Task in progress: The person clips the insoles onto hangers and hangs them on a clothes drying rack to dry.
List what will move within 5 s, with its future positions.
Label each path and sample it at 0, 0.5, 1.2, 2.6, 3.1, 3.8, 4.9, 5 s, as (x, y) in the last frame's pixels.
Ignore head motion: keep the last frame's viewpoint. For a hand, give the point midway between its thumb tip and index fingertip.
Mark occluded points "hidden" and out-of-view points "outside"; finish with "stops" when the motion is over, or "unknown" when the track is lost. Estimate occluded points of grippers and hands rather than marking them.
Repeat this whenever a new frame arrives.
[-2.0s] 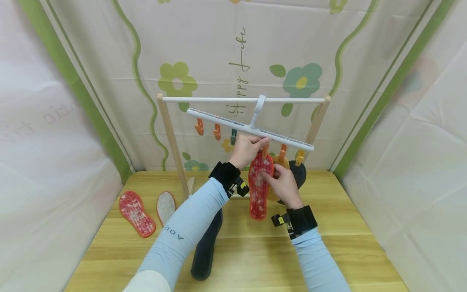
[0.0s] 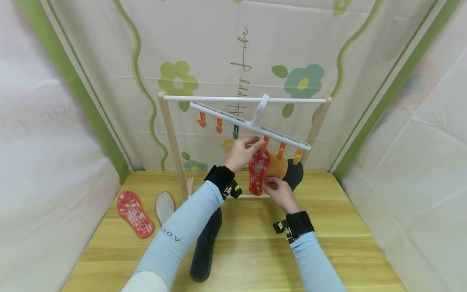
dark navy insole: (205, 245) (205, 245) (205, 245) (205, 245) (205, 245) (211, 242) (211, 234) (212, 229)
left hand: (263, 140) (246, 154) (208, 196) (196, 241) (200, 228) (209, 218) (208, 207) (208, 203)
right hand: (264, 184) (271, 196) (277, 212) (288, 229) (290, 227) (289, 218) (249, 154) (245, 147)

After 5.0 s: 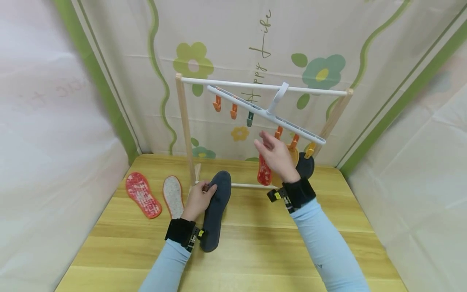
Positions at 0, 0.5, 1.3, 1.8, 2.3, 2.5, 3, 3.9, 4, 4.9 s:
dark navy insole: (215, 211) (222, 192) (230, 178) (236, 172) (238, 171) (239, 169) (240, 167) (242, 167) stops
white hanger with colored clips: (267, 114) (267, 114) (263, 115) (264, 117) (264, 118) (264, 119) (263, 119) (262, 121) (261, 121) (258, 119)
left hand: (214, 187) (217, 174) (225, 158) (232, 153) (235, 153) stops
right hand: (258, 135) (250, 116) (241, 118) (244, 119) (245, 119) (245, 119) (245, 120) (241, 125) stops

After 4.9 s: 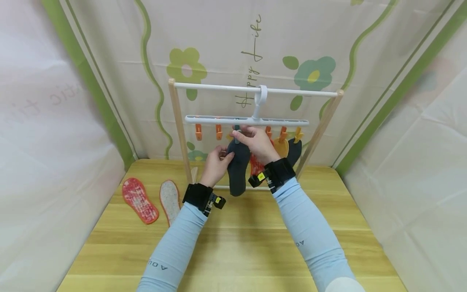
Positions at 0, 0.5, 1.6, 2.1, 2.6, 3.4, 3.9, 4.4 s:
left hand: (232, 152) (231, 152) (230, 158) (224, 161) (200, 183) (153, 210) (166, 182) (168, 180)
right hand: (234, 130) (238, 136) (262, 148) (274, 163) (281, 183) (278, 211) (273, 217) (275, 220)

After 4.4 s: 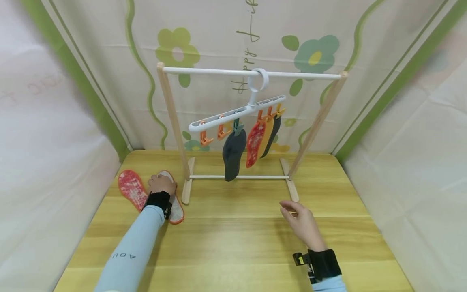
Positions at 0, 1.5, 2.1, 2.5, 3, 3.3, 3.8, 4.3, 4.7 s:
red patterned insole with white back: (174, 200) (177, 195) (200, 199) (211, 197) (213, 190) (216, 187) (219, 182) (221, 180) (222, 179)
left hand: (165, 181) (170, 182) (196, 184) (208, 182) (212, 171) (215, 168) (218, 165) stops
right hand: (282, 208) (282, 190) (260, 157) (238, 141) (225, 128) (221, 129) stops

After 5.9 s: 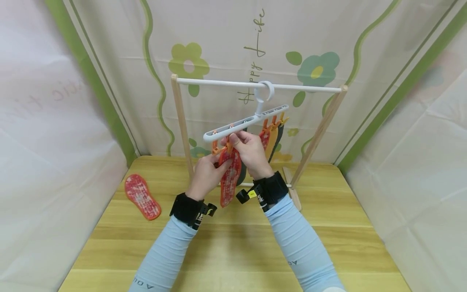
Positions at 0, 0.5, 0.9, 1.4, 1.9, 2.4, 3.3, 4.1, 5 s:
red patterned insole with white back: (229, 176) (230, 175) (229, 173) (228, 172) (229, 171) (230, 169) (229, 166) stops
left hand: (231, 159) (231, 159) (229, 157) (229, 157) (230, 158) (230, 157) (224, 164) (165, 188) (127, 194)
right hand: (226, 135) (227, 134) (230, 136) (244, 144) (260, 158) (266, 166) (278, 181) (286, 196) (288, 207)

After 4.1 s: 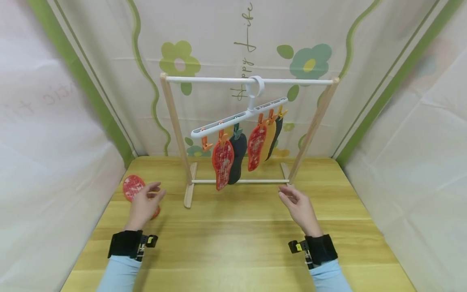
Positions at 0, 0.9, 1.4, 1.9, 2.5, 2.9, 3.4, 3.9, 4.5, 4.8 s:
red patterned insole: (135, 191) (141, 196) (140, 196) (142, 192) (144, 188) (159, 186) (176, 191) (183, 194) (186, 195) (188, 192)
left hand: (160, 187) (124, 195) (127, 196) unknown
right hand: (281, 192) (285, 203) (286, 205) (286, 205) (284, 203) (283, 200) (279, 194) (265, 181) (242, 164) (230, 154)

